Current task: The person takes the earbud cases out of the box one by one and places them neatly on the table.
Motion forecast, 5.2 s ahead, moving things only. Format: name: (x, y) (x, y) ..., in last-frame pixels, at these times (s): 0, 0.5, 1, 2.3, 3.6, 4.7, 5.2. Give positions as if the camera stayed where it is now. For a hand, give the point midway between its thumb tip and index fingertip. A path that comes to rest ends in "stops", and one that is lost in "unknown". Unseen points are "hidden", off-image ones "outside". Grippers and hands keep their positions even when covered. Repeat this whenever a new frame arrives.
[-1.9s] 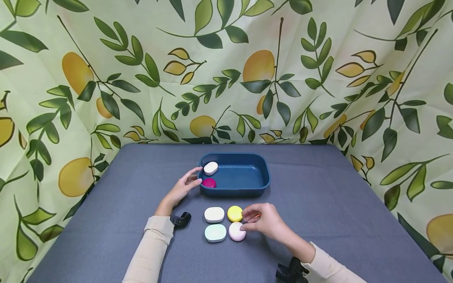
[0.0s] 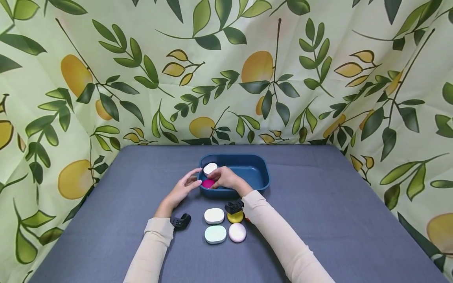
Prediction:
magenta round earbud case: (208, 183) (208, 184) (210, 180) (233, 188) (258, 232) stops
right hand: (210, 184) (210, 185) (210, 180) (236, 190) (261, 236) (261, 232) (253, 213)

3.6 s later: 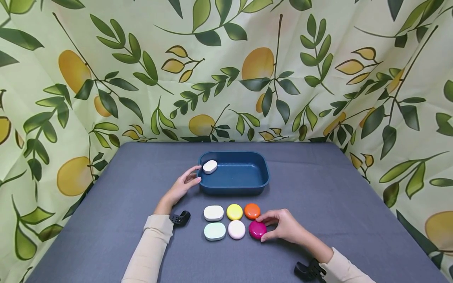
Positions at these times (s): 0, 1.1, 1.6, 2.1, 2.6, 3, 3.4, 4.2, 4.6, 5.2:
white oval earbud case: (210, 167) (210, 167) (210, 167) (210, 167) (210, 167) (210, 167) (210, 168) (210, 175) (209, 177) (214, 171)
right hand: (261, 234) (260, 230) (253, 211) (226, 179) (218, 167) (214, 167) (213, 168) (213, 174) (213, 177) (218, 173)

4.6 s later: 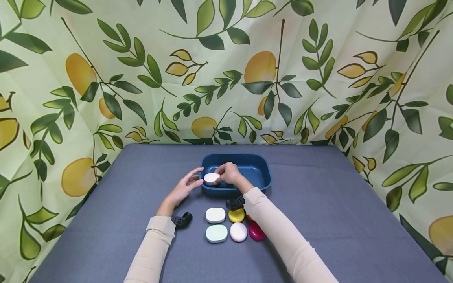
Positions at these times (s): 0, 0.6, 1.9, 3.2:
white oval earbud case: (212, 178) (217, 173) (220, 223) (218, 254)
right hand: (215, 179) (221, 175) (225, 226) (223, 261)

